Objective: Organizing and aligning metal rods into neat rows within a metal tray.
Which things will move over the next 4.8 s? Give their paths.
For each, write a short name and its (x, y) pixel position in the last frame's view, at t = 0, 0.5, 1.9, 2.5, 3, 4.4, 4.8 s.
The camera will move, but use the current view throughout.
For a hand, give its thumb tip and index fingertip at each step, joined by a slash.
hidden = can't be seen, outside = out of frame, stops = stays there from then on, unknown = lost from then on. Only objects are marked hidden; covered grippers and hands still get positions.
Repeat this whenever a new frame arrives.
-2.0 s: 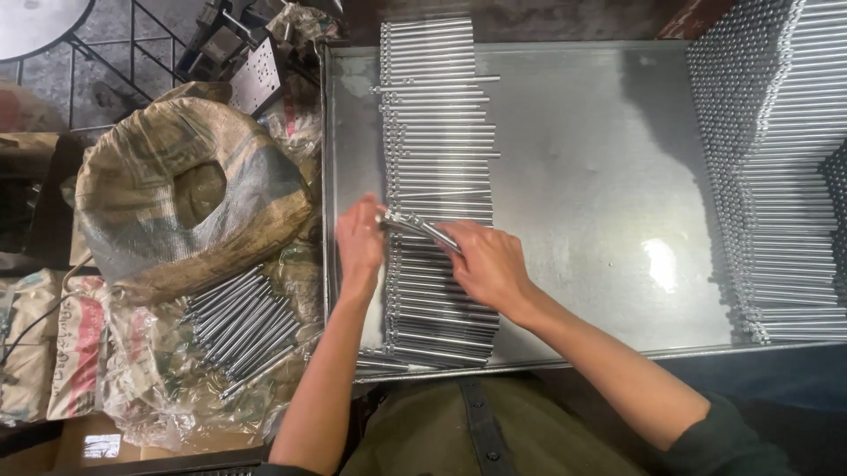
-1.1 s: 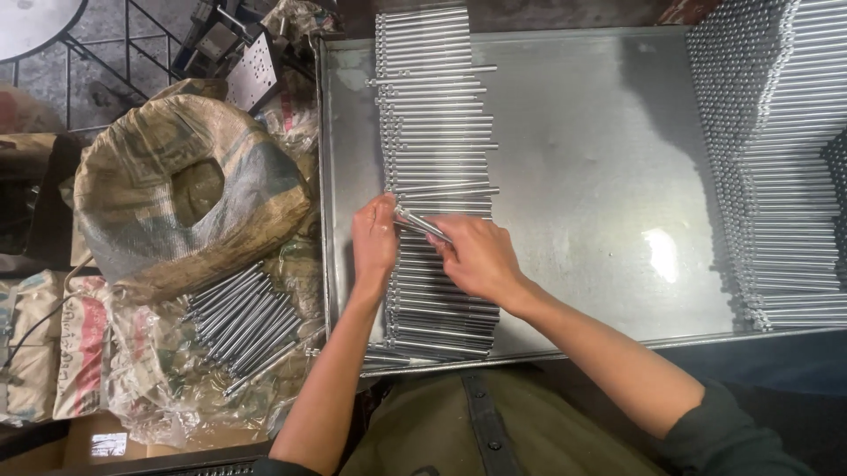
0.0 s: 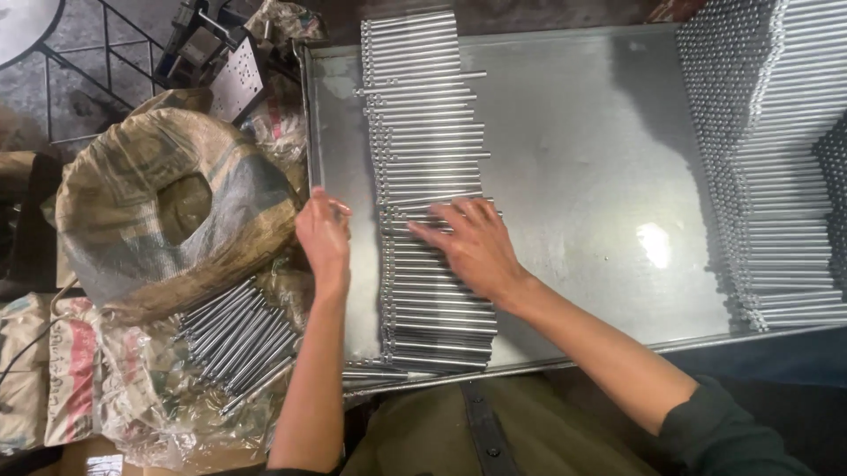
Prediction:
small metal ring gauge: (339, 216) (339, 192) (385, 233) (364, 246) (373, 214) hidden (386, 180)
bunch of steel rods: hidden hidden (744, 195) (617, 180) (455, 214) (429, 186) (433, 192)
left hand: (315, 190)/(348, 212) (323, 162)/(353, 188) (371, 224)/(386, 221) (330, 220)/(374, 232) (356, 180)/(383, 205) (312, 133)/(348, 151) (374, 151)/(391, 181)
right hand: (438, 234)/(412, 230) (432, 157)/(410, 135) (707, 229)/(726, 170) (584, 189)/(590, 180) (446, 243)/(443, 244) (467, 197)/(447, 171) (447, 214)/(442, 212)

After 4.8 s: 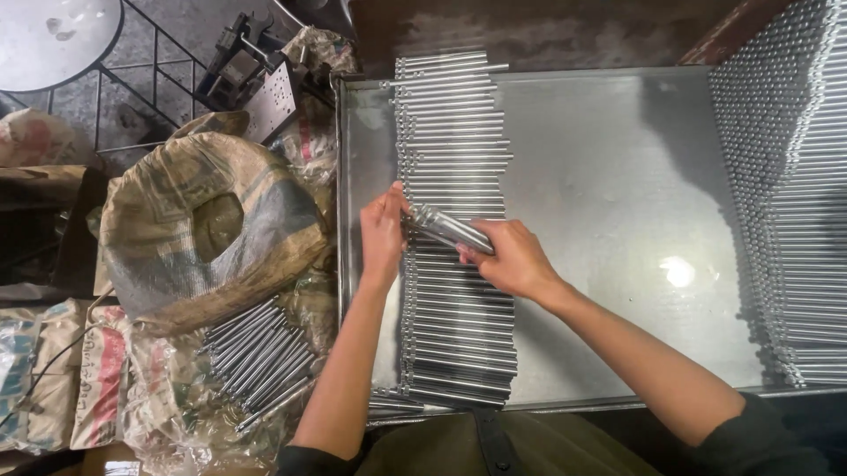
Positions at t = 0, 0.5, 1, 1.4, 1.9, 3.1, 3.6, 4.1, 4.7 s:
small metal ring gauge: (406, 216) (399, 212) (400, 210) (393, 205) (355, 198) hidden hidden hidden hidden
bunch of steel rods: (453, 230) (444, 224) (441, 223) (434, 214) (443, 216) (441, 225) (437, 228) (451, 212) (430, 224)
left hand: (397, 187)/(411, 216) (388, 175)/(407, 205) (394, 183)/(408, 212) (377, 178)/(406, 205) (335, 157)/(366, 187) (357, 186)/(392, 208) (378, 191)/(411, 215) (347, 180)/(381, 199) (351, 192)/(384, 213)
right hand: (466, 253)/(461, 250) (454, 243)/(449, 246) (446, 251)/(447, 258) (468, 235)/(451, 213) (476, 235)/(464, 213) (469, 239)/(453, 222) (464, 247)/(448, 225) (465, 224)/(462, 214) (446, 232)/(426, 227)

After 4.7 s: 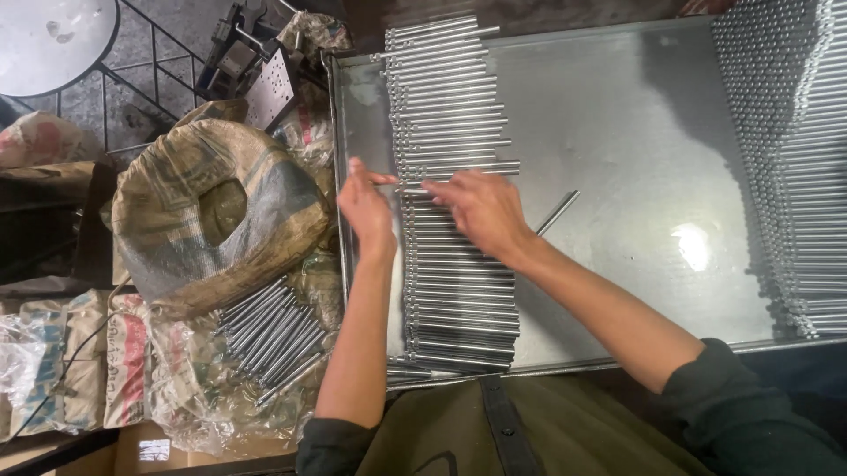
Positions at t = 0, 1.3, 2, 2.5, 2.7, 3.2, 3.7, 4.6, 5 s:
small metal ring gauge: hidden (407, 215) (391, 187) (380, 169) (387, 140) (391, 120) (388, 101) (364, 85) (386, 39)
bunch of steel rods: (430, 189) (446, 219) (450, 215) hidden hidden hidden hidden hidden hidden
left hand: (351, 161)/(384, 181) (387, 180)/(413, 201) (343, 175)/(375, 194) (406, 160)/(378, 128) (411, 133)/(376, 103) (412, 107)/(386, 80) (411, 92)/(385, 65) (384, 74)/(356, 47) (406, 33)/(379, 7)
right hand: (447, 196)/(427, 193) (459, 224)/(447, 216) (459, 203)/(446, 199) (464, 191)/(450, 166) (455, 169)/(439, 143) (459, 169)/(446, 146) (443, 146)/(431, 122) (461, 115)/(456, 88) (458, 23)/outside

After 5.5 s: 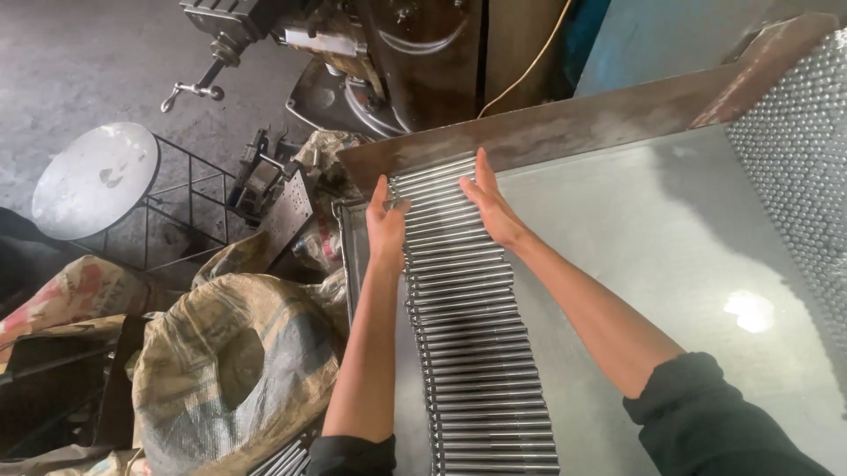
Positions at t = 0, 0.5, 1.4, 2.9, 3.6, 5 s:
small metal ring gauge: (389, 205) (377, 229) (397, 288) (406, 411) (453, 418) (441, 442)
bunch of steel rods: hidden hidden hidden hidden outside (513, 457)
left hand: (407, 203)/(382, 179) (396, 231)/(372, 202) (415, 289)/(389, 253) (414, 385)/(401, 366) (427, 403)/(445, 404) (424, 398)/(451, 430)
right hand: (457, 176)/(478, 150) (444, 244)/(438, 197) (478, 273)/(497, 228) (807, 341)/(839, 307) outside outside

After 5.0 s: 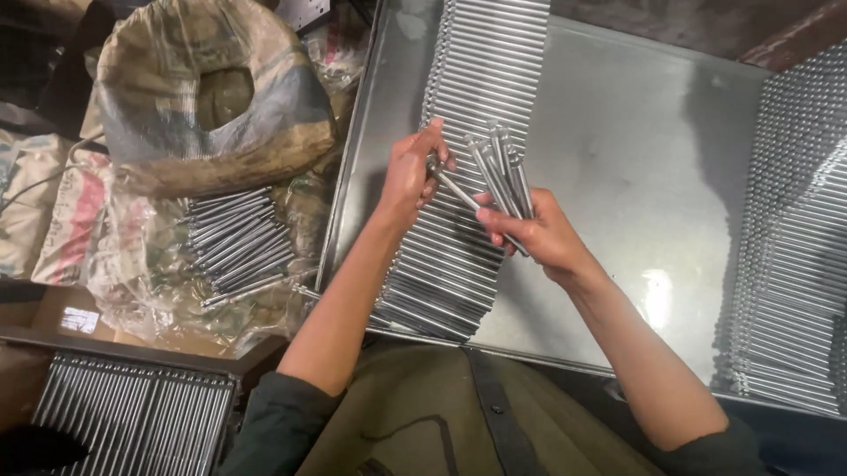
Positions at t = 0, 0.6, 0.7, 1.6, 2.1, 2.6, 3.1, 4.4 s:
small metal ring gauge: (433, 164) (416, 156) (422, 162) hidden hidden hidden (392, 166) hidden
bunch of steel rods: (498, 178) (455, 186) (461, 181) (442, 184) (454, 171) (448, 192) (429, 205) (450, 169)
left hand: (436, 117)/(445, 158) (421, 102)/(432, 143) (430, 111)/(431, 150) (431, 115)/(437, 157) (434, 111)/(442, 152) (428, 117)/(440, 151) (387, 110)/(402, 145) (424, 119)/(437, 159)
right hand: (478, 215)/(478, 210) (457, 216)/(450, 211) (452, 210)/(458, 222) (463, 214)/(461, 188) (465, 190)/(459, 179) (474, 206)/(458, 189) (436, 222)/(442, 220) (452, 184)/(439, 171)

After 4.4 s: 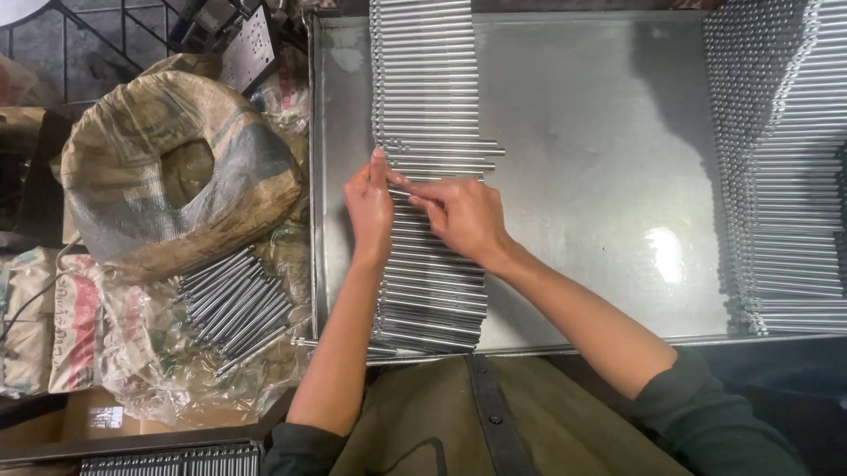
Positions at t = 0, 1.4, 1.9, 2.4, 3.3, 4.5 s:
small metal ring gauge: hidden (362, 192) (353, 214) (344, 215) (388, 211) hidden
bunch of steel rods: hidden hidden (725, 206) (631, 182) (433, 234) (413, 256)
left hand: (378, 150)/(402, 185) (380, 185)/(366, 174) (358, 191)/(353, 190) (343, 197)/(341, 192) (378, 194)/(405, 223) (376, 199)/(391, 234)
right hand: (422, 205)/(408, 194) (823, 187)/outside (727, 239)/(731, 177) (613, 165)/(632, 157) (432, 262)/(440, 271) (449, 279)/(428, 253)

